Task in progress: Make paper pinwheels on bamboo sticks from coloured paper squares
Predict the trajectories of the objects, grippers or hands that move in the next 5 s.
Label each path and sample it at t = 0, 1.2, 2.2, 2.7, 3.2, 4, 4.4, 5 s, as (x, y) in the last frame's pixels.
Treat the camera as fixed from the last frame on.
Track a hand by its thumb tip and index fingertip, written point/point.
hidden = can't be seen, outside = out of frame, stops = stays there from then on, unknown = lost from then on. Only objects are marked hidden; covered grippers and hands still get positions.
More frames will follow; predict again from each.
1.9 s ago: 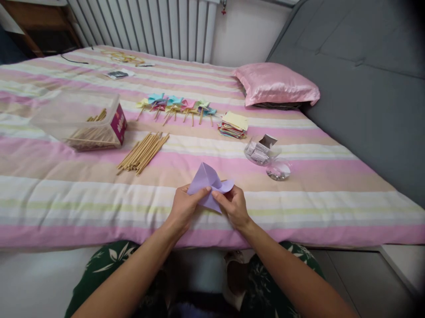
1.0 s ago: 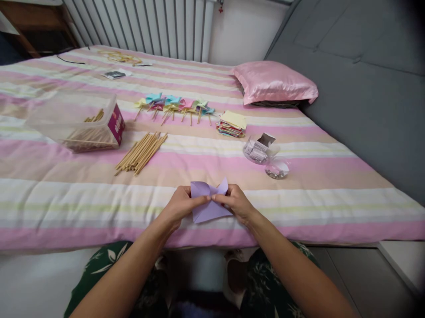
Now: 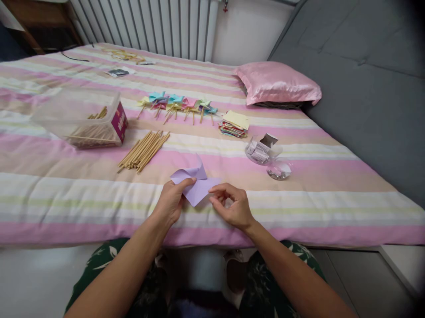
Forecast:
purple paper pinwheel: (196, 185) (208, 184) (210, 185) (206, 184) (214, 187) (211, 201) (211, 201) (195, 187)
left hand: (198, 178)/(195, 176) (208, 185)/(207, 182) (211, 187)/(209, 185) (207, 183)/(204, 180) (215, 189)/(213, 188) (214, 201)/(212, 203) (214, 203)/(211, 203) (197, 183)/(194, 185)
right hand: (212, 198)/(209, 193) (213, 188)/(214, 192) (213, 188)/(215, 193) (210, 192)/(220, 177) (217, 186)/(220, 190) (211, 199)/(219, 202) (210, 200)/(219, 203) (219, 189)/(221, 178)

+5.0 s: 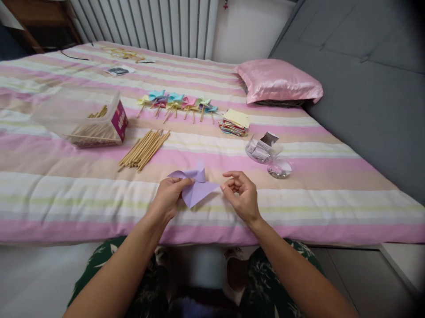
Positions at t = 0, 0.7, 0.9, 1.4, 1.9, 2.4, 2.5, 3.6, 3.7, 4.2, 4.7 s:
purple paper pinwheel: (196, 185) (199, 187) (201, 186) (207, 181) (210, 181) (209, 180) (206, 179) (197, 176) stops
left hand: (197, 181)/(195, 183) (201, 182)/(199, 183) (203, 182)/(200, 187) (208, 185)/(205, 188) (210, 185)/(208, 186) (208, 185)/(206, 187) (204, 182)/(202, 185) (198, 177)/(196, 183) stops
right hand: (220, 188)/(221, 176) (203, 204)/(200, 199) (205, 197)/(205, 196) (212, 188)/(211, 191) (212, 187)/(211, 190) (210, 188)/(211, 190) (213, 186)/(215, 184) (274, 172)/(274, 173) (273, 172)/(273, 174) (272, 172)/(277, 168) (273, 173)/(275, 171)

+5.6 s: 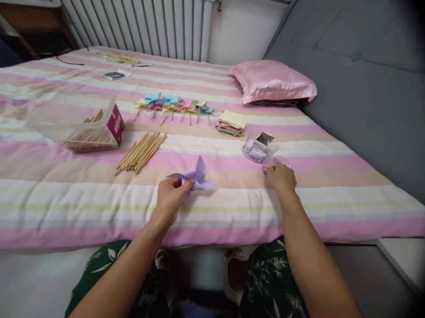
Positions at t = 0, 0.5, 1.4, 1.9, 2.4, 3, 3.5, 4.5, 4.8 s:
purple paper pinwheel: (195, 179) (195, 179) (195, 179) (196, 179) (200, 183) (199, 183) (198, 182) (206, 183) (206, 184)
small metal thumbtack: hidden hidden hidden (280, 159) (216, 182) (215, 184) (212, 186) (207, 189) (207, 189)
left hand: (195, 181)/(194, 186) (195, 181)/(194, 185) (195, 181)/(193, 186) (195, 181)/(194, 186) (198, 185)/(197, 189) (197, 185)/(196, 190) (198, 183)/(195, 189) (207, 187)/(202, 195) (208, 188)/(204, 195)
right hand: (270, 166)/(269, 168) (271, 167)/(272, 165) (276, 164)/(274, 162) (282, 160)/(279, 156) (223, 177)/(217, 175) (217, 185)/(213, 185) (219, 182)/(215, 183) (207, 191)/(206, 189) (209, 191)/(208, 188)

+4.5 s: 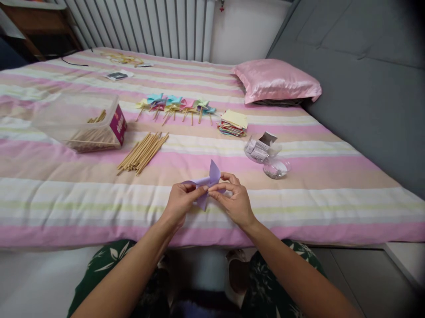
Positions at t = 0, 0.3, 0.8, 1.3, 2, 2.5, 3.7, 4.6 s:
left hand: (209, 188)/(204, 196) (210, 189)/(206, 196) (211, 189)/(208, 194) (211, 190)/(210, 192) (212, 189)/(210, 192) (212, 191)/(211, 190) (211, 190)/(211, 189) (214, 192)/(213, 192)
right hand: (209, 192)/(208, 190) (210, 192)/(210, 189) (212, 191)/(211, 189) (211, 192)/(211, 190) (214, 190)/(221, 187) (212, 190)/(210, 188) stops

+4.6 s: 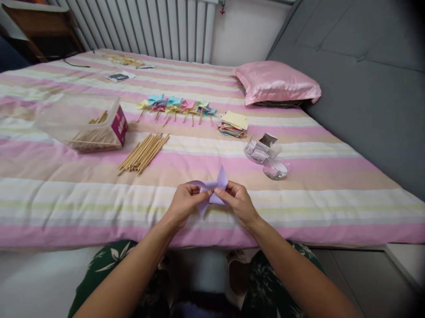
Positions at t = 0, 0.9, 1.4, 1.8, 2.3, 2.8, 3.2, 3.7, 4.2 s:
purple paper pinwheel: (212, 190) (215, 190) (221, 185) (218, 188) (218, 188) (234, 176) (235, 173) (219, 194) (216, 195)
bamboo stick: hidden hidden hidden hidden hidden (192, 184) (197, 184) (195, 178) (202, 184)
left hand: (215, 192)/(213, 192) (216, 195)/(212, 196) (179, 165)/(183, 168) (152, 158)/(150, 157) (143, 157)/(142, 160) (184, 185)/(184, 185) (201, 184)/(202, 184) (197, 181)/(199, 178) (199, 186)/(203, 184)
right hand: (215, 189)/(213, 188) (214, 191)/(216, 193) (220, 186)/(221, 187) (217, 190)/(217, 189) (218, 189)/(218, 188) (234, 176)/(237, 179) (237, 174)/(239, 176) (222, 193)/(221, 191) (225, 192)/(222, 189)

